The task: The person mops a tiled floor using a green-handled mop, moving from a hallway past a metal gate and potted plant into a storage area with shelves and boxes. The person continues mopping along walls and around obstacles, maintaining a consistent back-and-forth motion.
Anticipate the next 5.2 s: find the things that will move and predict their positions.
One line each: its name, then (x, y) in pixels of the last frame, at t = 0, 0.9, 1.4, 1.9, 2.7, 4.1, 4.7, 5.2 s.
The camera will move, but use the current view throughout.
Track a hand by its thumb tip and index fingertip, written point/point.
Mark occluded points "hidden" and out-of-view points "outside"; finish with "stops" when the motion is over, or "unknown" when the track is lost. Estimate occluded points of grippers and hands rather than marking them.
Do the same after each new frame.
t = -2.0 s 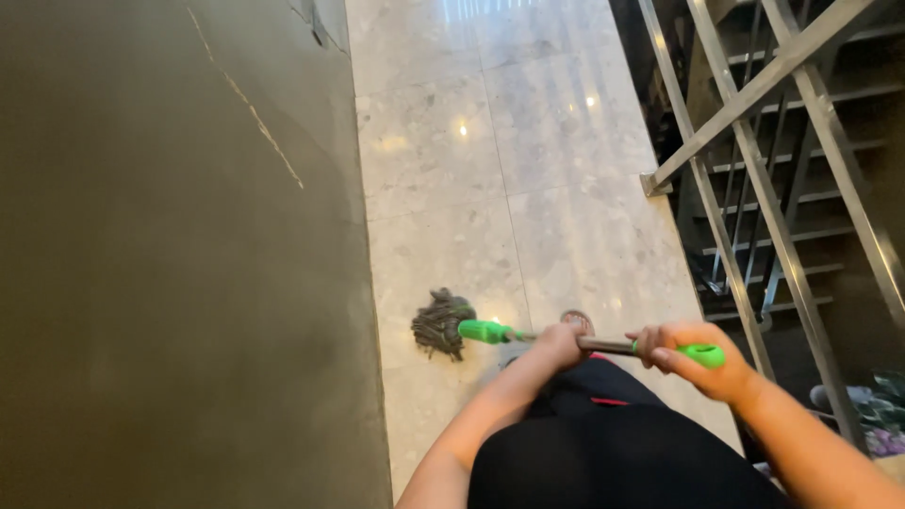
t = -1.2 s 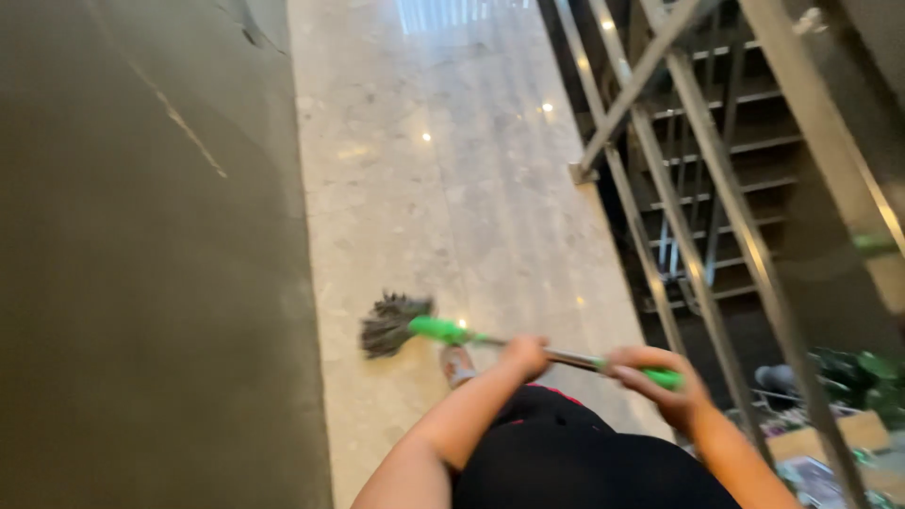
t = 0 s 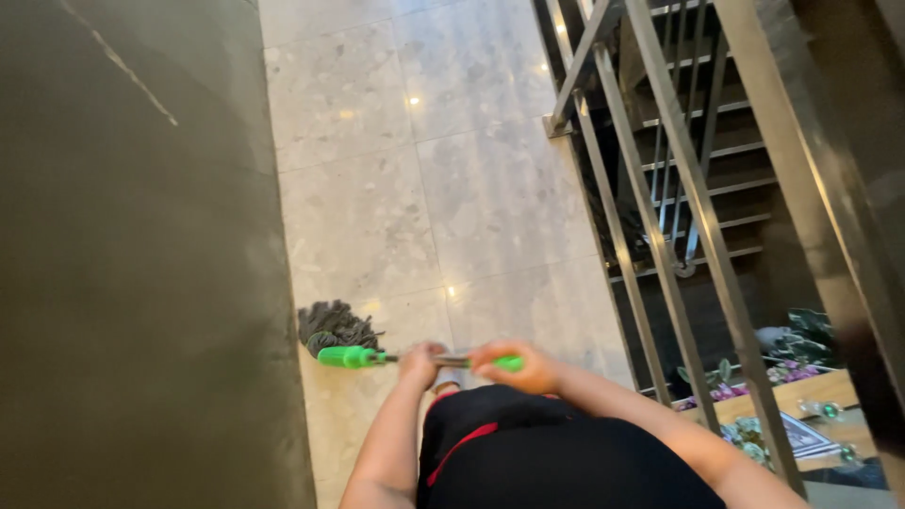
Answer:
green-handled string mop: (393, 358) (463, 362) (333, 474) (374, 489) (640, 497) (690, 497) outside outside
left hand: (443, 359)/(437, 349) (515, 355)/(507, 343) (399, 441)/(391, 440) (443, 469)/(435, 460) outside/(666, 506) outside outside outside
right hand: (485, 374)/(477, 372) (542, 379)/(536, 386) outside outside outside outside outside outside

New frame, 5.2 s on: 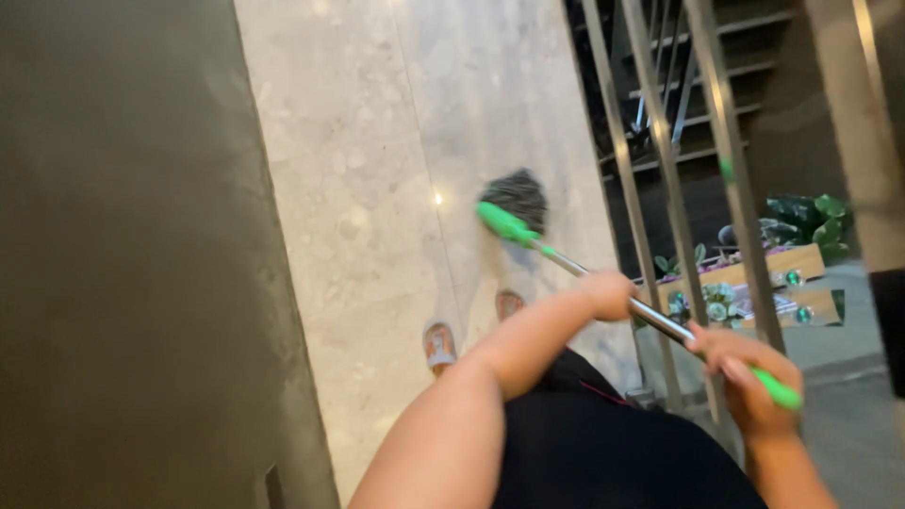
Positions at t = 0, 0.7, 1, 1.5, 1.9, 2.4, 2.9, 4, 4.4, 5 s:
green-handled string mop: (566, 263) (433, 280) (484, 265) (307, 325) (445, 337) (338, 368) (561, 393) (504, 413) (617, 417) outside
left hand: (632, 313)/(634, 310) (505, 306)/(508, 289) (558, 307)/(546, 297) (390, 331)/(378, 330) (534, 361)/(529, 354) (408, 373)/(399, 365) (641, 425)/(619, 415) (573, 411)/(570, 402) (685, 489)/(680, 468) (435, 484)/(425, 471)
right hand: (732, 362)/(713, 371) (527, 380)/(523, 372) (552, 388)/(554, 393) (375, 396)/(376, 394) (566, 436)/(570, 454) (406, 436)/(400, 432) outside outside outside outside

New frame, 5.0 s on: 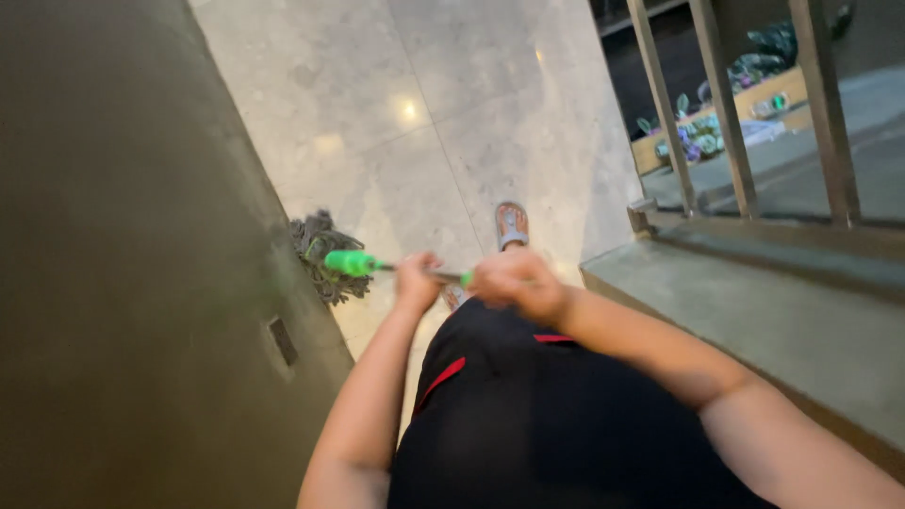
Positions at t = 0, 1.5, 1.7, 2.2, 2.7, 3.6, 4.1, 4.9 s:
green-handled string mop: (392, 267) (702, 348) (701, 360) (467, 415) (586, 431) (534, 478) (434, 485) (686, 478)
left hand: (447, 273)/(434, 265) (707, 362)/(698, 353) (701, 373)/(699, 362) (505, 390)/(495, 382) (634, 409)/(630, 403) (594, 445)/(588, 434) (490, 445)/(485, 427) (698, 485)/(701, 473)
right hand: (506, 279)/(510, 299) outside outside (606, 495)/(598, 497) outside outside outside outside

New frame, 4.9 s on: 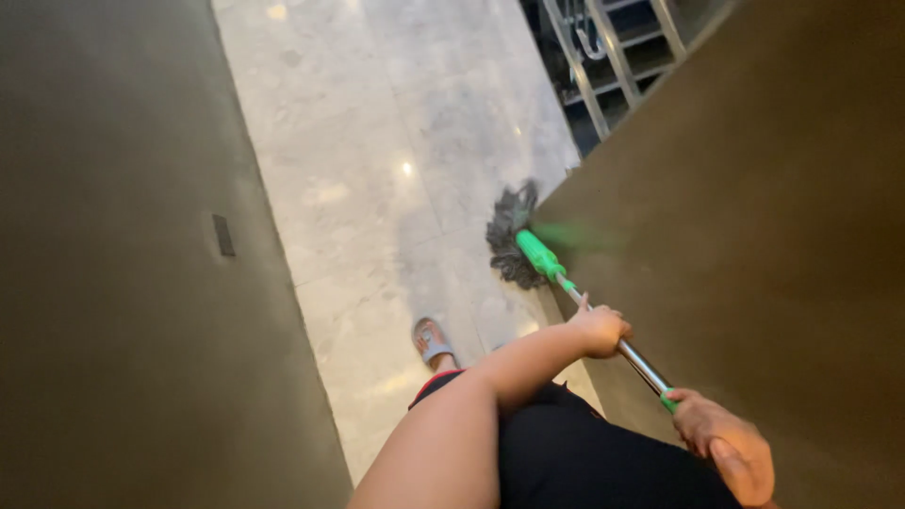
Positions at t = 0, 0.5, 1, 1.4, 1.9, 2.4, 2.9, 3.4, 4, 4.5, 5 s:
green-handled string mop: (578, 298) (604, 331) (517, 305) (388, 381) (552, 368) (403, 446) (410, 470) (479, 478) outside outside outside
left hand: (616, 355)/(620, 344) (630, 389)/(635, 379) (561, 331)/(554, 326) (444, 383)/(435, 375) (626, 389)/(619, 373) (480, 421)/(473, 414) (488, 456)/(485, 450) (560, 463)/(547, 459) outside/(647, 500) outside outside
right hand: (710, 443)/(705, 454) (774, 500)/outside (672, 405)/(670, 423) (505, 419)/(496, 428) (729, 495)/outside outside outside outside outside outside outside

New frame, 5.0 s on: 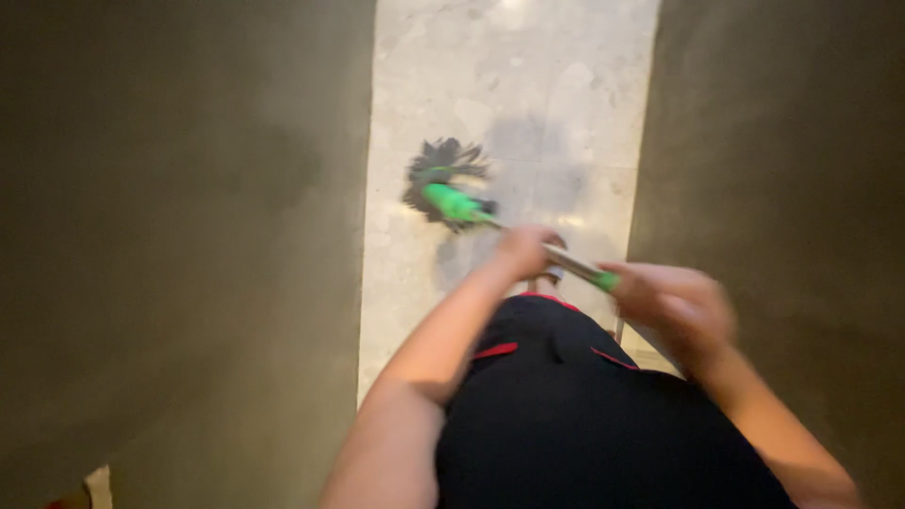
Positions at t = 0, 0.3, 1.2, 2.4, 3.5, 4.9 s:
green-handled string mop: (496, 225) (503, 238) (481, 283) (552, 367) (462, 484) outside
left hand: (557, 258)/(559, 249) (577, 277)/(567, 269) (542, 309)/(537, 305) (615, 400)/(614, 396) (519, 479)/(520, 473) (450, 503)/(446, 503)
right hand: (670, 297)/(648, 321) (684, 335)/(669, 350) (658, 394)/(621, 384) outside outside outside

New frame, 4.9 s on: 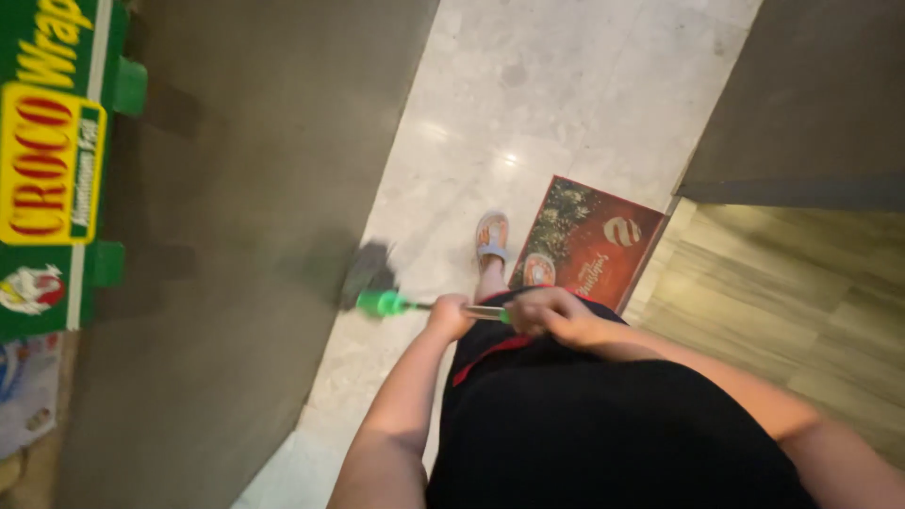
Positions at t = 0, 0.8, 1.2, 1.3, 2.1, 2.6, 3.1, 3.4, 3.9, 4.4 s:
green-handled string mop: (423, 307) (567, 205) (431, 328) (378, 391) (398, 358) (357, 406) outside outside outside outside
left hand: (478, 306)/(471, 309) (641, 218)/(637, 209) (500, 289)/(491, 281) (436, 350)/(432, 343) (488, 313)/(474, 301) (426, 349)/(419, 343) (330, 484)/(329, 485) (350, 500)/(347, 502) (378, 475)/(381, 463) outside

